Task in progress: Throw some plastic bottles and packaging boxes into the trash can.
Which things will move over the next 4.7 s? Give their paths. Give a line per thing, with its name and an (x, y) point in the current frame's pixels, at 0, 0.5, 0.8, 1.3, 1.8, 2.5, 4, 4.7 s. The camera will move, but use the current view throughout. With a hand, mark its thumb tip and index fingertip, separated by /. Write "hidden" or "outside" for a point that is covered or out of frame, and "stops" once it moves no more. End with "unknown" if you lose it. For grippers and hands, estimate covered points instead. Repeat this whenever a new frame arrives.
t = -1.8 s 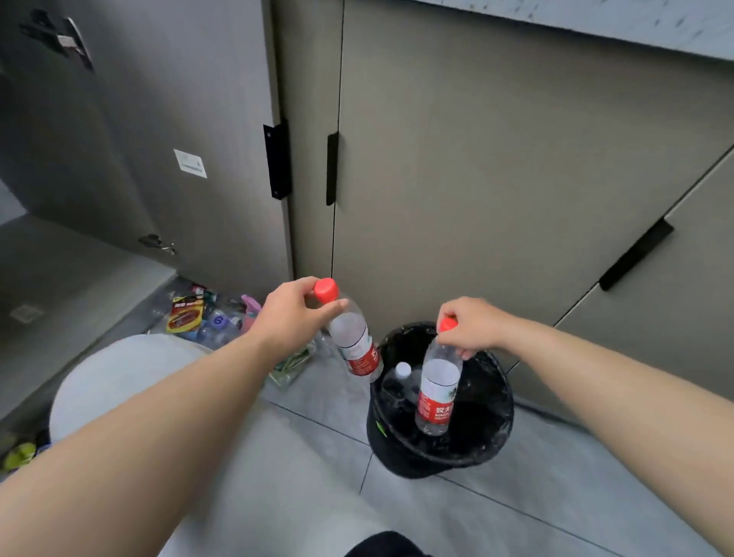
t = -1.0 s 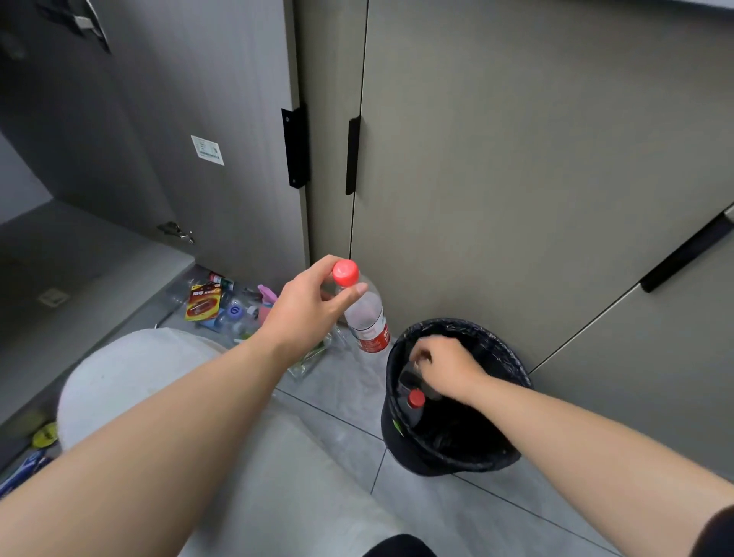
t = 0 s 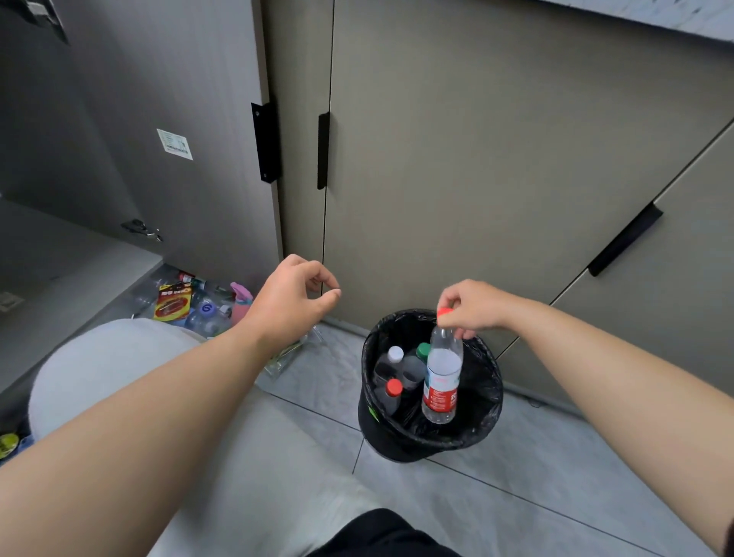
clear bottle with red cap and red label: (443, 372) (433, 396) stops
red and yellow battery package: (172, 302) (172, 302) (172, 302) (172, 302) (172, 302) (134, 313) (169, 234) (333, 302)
clear bottle with blue label and white cap: (188, 321) (188, 321) (188, 321) (188, 321) (188, 321) hidden (228, 249) (437, 393)
left hand: (338, 291)/(337, 292) (327, 301)/(330, 302) (328, 305)/(333, 307) (183, 266)/(183, 268) (96, 349)/(105, 348) (99, 341)/(109, 346) (167, 239)/(172, 241) (337, 307)/(329, 305)
right hand: (442, 322)/(442, 321) (455, 375)/(448, 368) (449, 371)/(449, 358) (270, 271)/(257, 273) (170, 303)/(177, 295) (128, 337)/(144, 303) (221, 247)/(236, 236) (454, 379)/(445, 363)

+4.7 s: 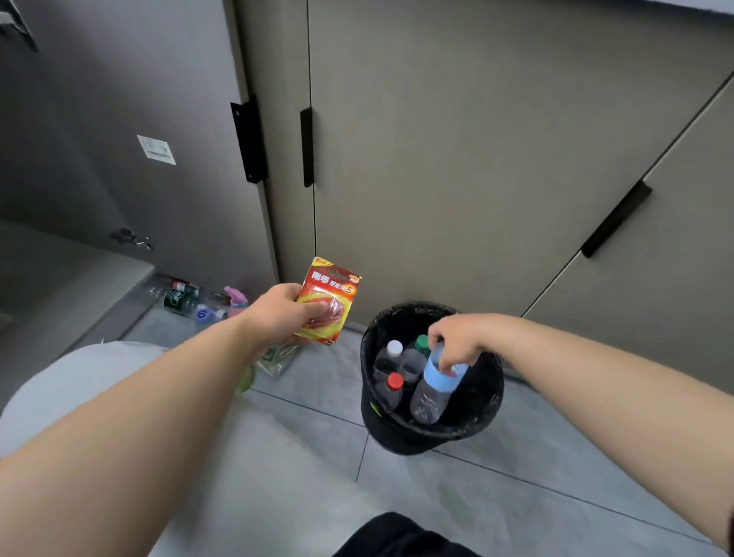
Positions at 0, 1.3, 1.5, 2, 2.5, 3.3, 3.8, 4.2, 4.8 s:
red and yellow battery package: (327, 301) (425, 330) (421, 362) hidden hidden hidden hidden hidden hidden
clear bottle with blue label and white cap: (437, 385) (409, 411) stops
clear bottle with green label and white cap: (180, 300) (180, 300) (180, 300) (180, 300) (180, 300) (151, 385) (145, 395) (150, 394) (110, 353)
clear bottle with red cap and red label: (187, 287) (187, 287) (187, 287) (187, 287) (187, 287) (187, 287) (180, 288) (168, 317) (134, 295)
left hand: (331, 305)/(323, 304) (342, 323)/(336, 326) (342, 324)/(337, 330) (282, 290)/(277, 296) (96, 342)/(105, 343) (108, 345)/(121, 357) (105, 356)/(113, 369) (113, 354)/(118, 370) (60, 306)/(88, 324)
right hand: (453, 370)/(443, 355) (428, 312)/(437, 318) (435, 352)/(431, 358) (346, 300)/(334, 308) (176, 303)/(169, 300) (118, 373)/(134, 378) (179, 318)/(189, 286) (165, 332)/(175, 297) (111, 301)/(147, 282)

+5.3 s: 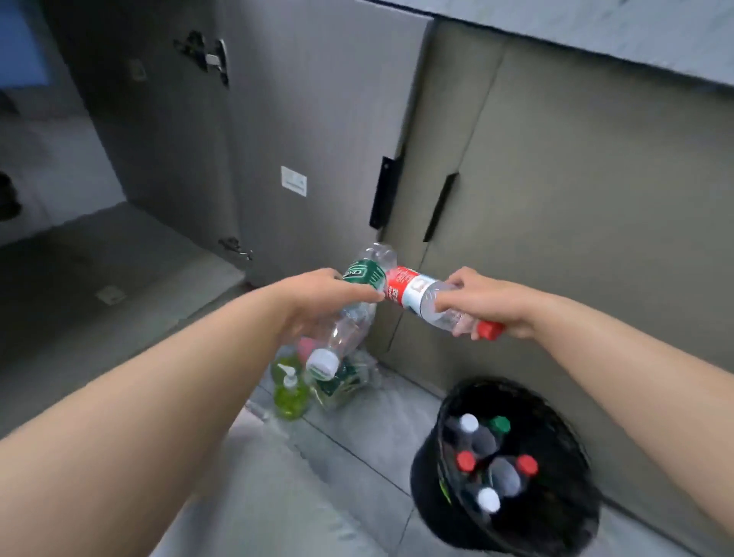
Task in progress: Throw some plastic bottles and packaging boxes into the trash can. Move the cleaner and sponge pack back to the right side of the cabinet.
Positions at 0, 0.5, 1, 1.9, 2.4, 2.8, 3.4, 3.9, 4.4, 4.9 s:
clear bottle with green label and white cap: (353, 304) (451, 386) (450, 388) (521, 426) (528, 505) (522, 499) (533, 505) (528, 521) hidden hidden
clear bottle with red cap and red label: (430, 299) (581, 487) (499, 467) (506, 473) (511, 477) (511, 477) (511, 477) (511, 477) hidden hidden
left hand: (382, 299)/(358, 297) (487, 413)/(468, 391) (468, 392)/(456, 393) (491, 361)/(484, 375) (453, 404)/(454, 407) (448, 405)/(451, 409) (447, 408)/(448, 411) (440, 406)/(442, 410) (289, 311)/(293, 313) (233, 365)/(238, 360)
right hand: (434, 305)/(440, 293) (604, 483)/(595, 470) (504, 471)/(503, 463) (499, 393)/(512, 382) (525, 491)/(534, 478) (525, 490)/(525, 478) (570, 500)/(554, 478) (526, 462)/(523, 454) (385, 380)/(375, 372) (285, 380)/(289, 360)

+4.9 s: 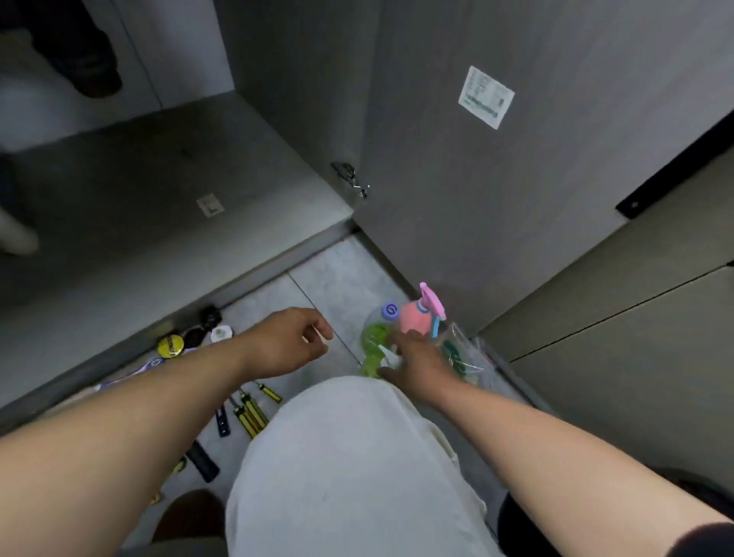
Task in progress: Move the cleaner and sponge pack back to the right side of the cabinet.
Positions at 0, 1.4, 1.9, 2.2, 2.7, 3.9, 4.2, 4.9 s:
pink spray bottle: (419, 315) (362, 261) (337, 243) stops
green soap pump bottle: (378, 362) (281, 332) (294, 321) (316, 309) (356, 280) (371, 274) stops
purple-capped bottle of green liquid: (381, 328) (381, 328) (381, 328) (381, 328) (381, 328) (389, 292) stops
sponge pack in clear bag: (461, 357) (461, 357) (461, 357) (461, 357) (461, 357) (461, 357) (432, 364) (374, 373)
left hand: (326, 347)/(332, 340) (295, 320)/(262, 298) (308, 310)/(274, 289) (337, 320)/(306, 288) (309, 335)/(307, 321) (334, 335)/(338, 330) (350, 352)/(354, 348) (378, 353)/(341, 350)
right hand: (379, 368)/(385, 340) (366, 234)/(385, 237) (358, 221)/(363, 213) (299, 271)/(309, 274) (361, 261)/(355, 261) (404, 285)/(406, 270) (441, 355)/(456, 379) (386, 363)/(380, 366)

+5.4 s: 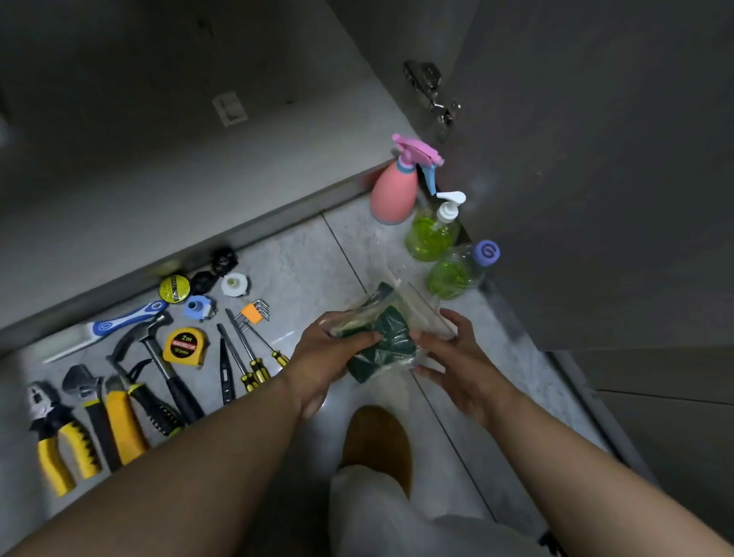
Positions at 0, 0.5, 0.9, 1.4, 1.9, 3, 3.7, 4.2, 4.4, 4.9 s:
sponge pack in clear bag: (382, 334) (355, 253) (342, 219) (340, 215) (332, 224) (344, 229) stops
yellow-labelled tape roll: (174, 288) (174, 288) (174, 288) (174, 288) (174, 288) (174, 281) (174, 298) (324, 284) (370, 279) (361, 298)
black plastic fittings: (213, 271) (213, 271) (213, 271) (213, 271) (213, 271) (208, 279) (224, 278) (407, 310) (408, 297) (376, 273)
left hand: (381, 340)/(368, 321) (354, 250)/(349, 250) (277, 269)/(277, 272) (200, 306)/(202, 301) (180, 350)/(189, 336) (173, 319)/(183, 270) (180, 311)/(173, 279) (332, 298)/(330, 284) (375, 293)/(375, 271) (366, 313)/(364, 286)
right hand: (409, 335)/(431, 312) (353, 251)/(343, 256) (339, 210)/(351, 236) (339, 209)/(395, 215) (321, 240)/(324, 208) (215, 294)/(192, 259) (221, 283)/(210, 274) (393, 310)/(409, 321) (399, 302)/(398, 313) (369, 295)/(367, 296)

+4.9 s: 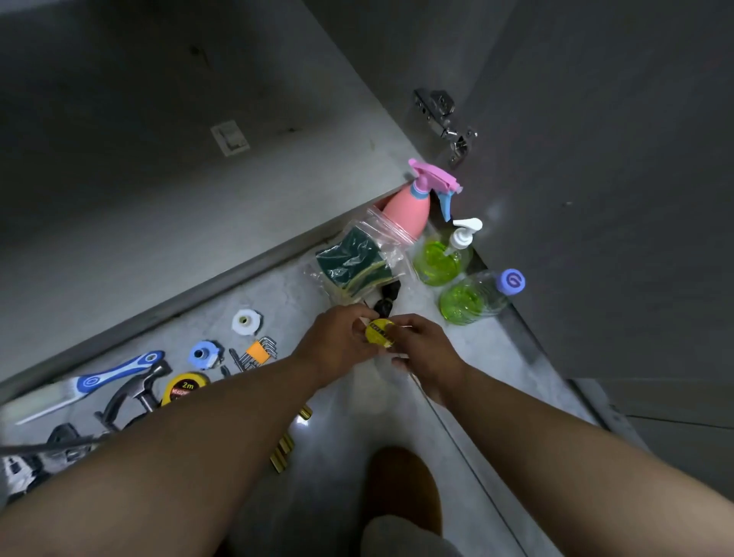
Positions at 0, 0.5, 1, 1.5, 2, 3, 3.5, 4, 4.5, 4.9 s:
yellow-labelled tape roll: (380, 333) (411, 320) stops
white round fitting: (245, 322) (245, 322) (245, 322) (263, 332) (300, 295) (299, 272) stops
blue round fitting: (204, 354) (204, 354) (211, 351) (202, 360) (232, 349) (280, 328) (305, 312) stops
small yellow-handled screwdriver: (288, 396) (288, 396) (288, 396) (288, 396) (288, 396) (288, 396) (288, 396) (290, 392) (322, 370) (287, 491)
pair of yellow-handled screwdrivers: (282, 451) (282, 451) (282, 451) (282, 451) (282, 451) (282, 451) (282, 451) (270, 426) (305, 398) (252, 520)
left hand: (386, 348)/(380, 319) (269, 337)/(276, 296) (221, 366)/(207, 333) (206, 363)/(189, 357) (212, 350)/(215, 332) (248, 343)/(251, 333) (226, 377)/(227, 350) (270, 424)/(246, 441) (290, 387)/(283, 372) (10, 330)/(46, 320)
right hand: (386, 328)/(382, 328) (404, 339)/(421, 332) (286, 349)/(274, 328) (267, 340)/(254, 330) (305, 304)/(292, 298) (272, 330)/(277, 320) (308, 328)/(306, 301) (297, 403)/(304, 392) (321, 379)/(333, 366) (116, 364)/(136, 352)

